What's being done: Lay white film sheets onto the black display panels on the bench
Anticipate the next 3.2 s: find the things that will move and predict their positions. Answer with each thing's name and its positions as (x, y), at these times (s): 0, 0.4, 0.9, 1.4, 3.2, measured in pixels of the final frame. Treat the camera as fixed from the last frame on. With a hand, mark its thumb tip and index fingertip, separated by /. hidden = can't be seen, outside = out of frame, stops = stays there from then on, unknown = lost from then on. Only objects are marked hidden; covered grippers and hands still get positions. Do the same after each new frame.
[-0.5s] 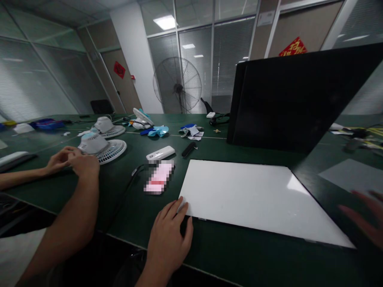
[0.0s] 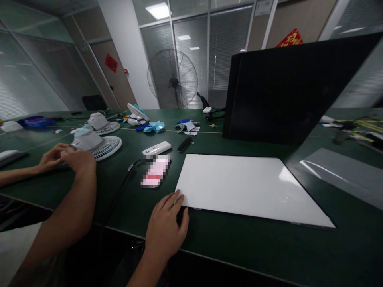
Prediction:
black display panel: (241, 187) (241, 187) (241, 187) (241, 187) outside
opaque white film sheet: (241, 185) (241, 185) (241, 185) (241, 185) outside
translucent film sheet: (291, 176) (264, 182) (240, 188) (241, 183) outside
left hand: (184, 209)/(186, 197) (185, 209)/(185, 195) (188, 207)/(190, 193) (193, 208)/(190, 187) (376, 228)/(382, 224)

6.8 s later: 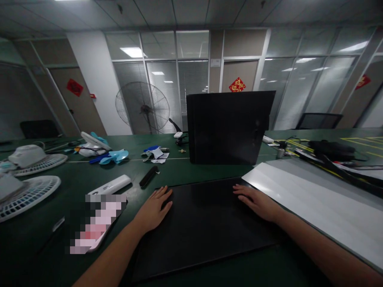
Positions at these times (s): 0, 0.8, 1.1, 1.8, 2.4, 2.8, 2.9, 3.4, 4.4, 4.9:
opaque white film sheet: (317, 206) (324, 199) (336, 209) (318, 218) (260, 230) (233, 221) (233, 219) (212, 217) (206, 215) (206, 215)
translucent film sheet: hidden hidden hidden (338, 212) (338, 212) (338, 212) (338, 212) (338, 212) (339, 211) (308, 210)
left hand: (171, 201)/(172, 190) (166, 194)/(162, 189) (165, 195)/(161, 191) (164, 194)/(163, 191) (167, 194)/(163, 190) (165, 191)/(163, 189) (167, 193)/(163, 189) (162, 196)/(160, 187) (167, 197)/(162, 191) (166, 195)/(162, 190)
right hand: (239, 198)/(233, 192) (263, 186)/(260, 182) (268, 184)/(268, 179) (248, 200)/(239, 193) (236, 222)/(242, 220) (230, 220)/(227, 202) (234, 208)/(231, 196) (247, 201)/(246, 190) (276, 187)/(279, 182) (251, 202)/(245, 201)

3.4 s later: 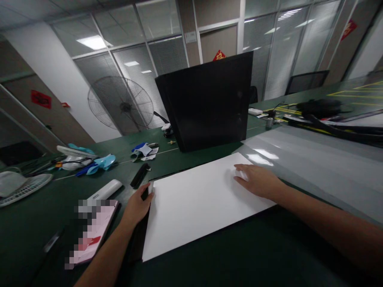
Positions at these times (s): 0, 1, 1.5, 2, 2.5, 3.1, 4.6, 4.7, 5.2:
translucent film sheet: (320, 170) (325, 167) (292, 174) (288, 173) (293, 175) (260, 188) (199, 199) stops
translucent film sheet: hidden hidden hidden hidden hidden (321, 162) (321, 162) (333, 164) (329, 170)
left hand: (151, 192)/(150, 184) (157, 192)/(152, 187) (155, 191)/(151, 186) (155, 193)/(151, 186) (155, 193)/(152, 186) (154, 193)/(153, 187) (152, 197)/(154, 186) (153, 196)/(155, 186) (159, 195)/(155, 186)
right hand: (235, 178)/(235, 167) (265, 157)/(268, 152) (239, 178)/(235, 178) (231, 186)/(239, 176) (233, 181)/(239, 168) (223, 208)/(221, 187) (256, 157)/(262, 146) (260, 157)/(267, 150) (267, 155)/(270, 155)

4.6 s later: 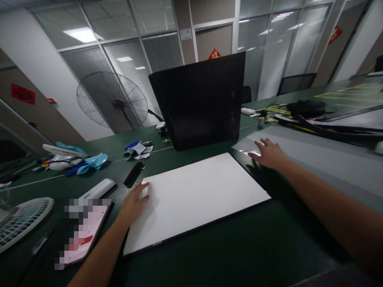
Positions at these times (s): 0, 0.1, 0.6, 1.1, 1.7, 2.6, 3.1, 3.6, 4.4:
translucent film sheet: hidden hidden hidden (299, 158) (299, 158) (312, 157) (307, 162) (278, 171) (199, 196)
translucent film sheet: (311, 159) (314, 160) (311, 165) (214, 194) (199, 196) (194, 196) (194, 196) (194, 196) hidden
right hand: (247, 154)/(253, 144) (251, 154)/(258, 148) (258, 152)/(260, 152) (211, 222)/(199, 201) (210, 204)/(207, 187) (254, 155)/(267, 149) (250, 158)/(260, 151) unknown

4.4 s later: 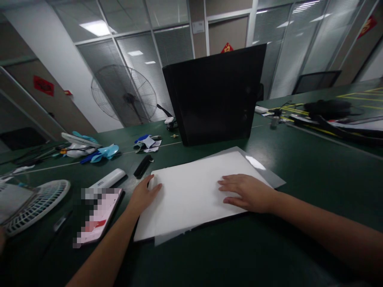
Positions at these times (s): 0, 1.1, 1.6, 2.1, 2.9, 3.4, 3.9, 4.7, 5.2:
black display panel: (202, 192) (202, 192) (202, 193) (206, 189) (252, 211) (333, 192) (324, 166) (313, 137) (281, 209)
opaque white film sheet: (202, 191) (202, 191) (202, 189) (206, 182) (250, 206) (312, 164) hidden hidden (267, 189)
translucent film sheet: (212, 191) (202, 191) (201, 190) (204, 182) (246, 211) (316, 169) hidden hidden (335, 167)
left hand: (159, 183)/(153, 176) (156, 183)/(155, 178) (144, 175)/(146, 175) (151, 179)/(152, 179) (169, 187)/(175, 182) (164, 187)/(173, 182) (151, 181)/(153, 176) stops
right hand: (225, 203)/(218, 191) (224, 223)/(218, 218) (230, 226)/(219, 218) (242, 207)/(226, 203) (304, 265)/(263, 244) (381, 198)/(357, 177) unknown

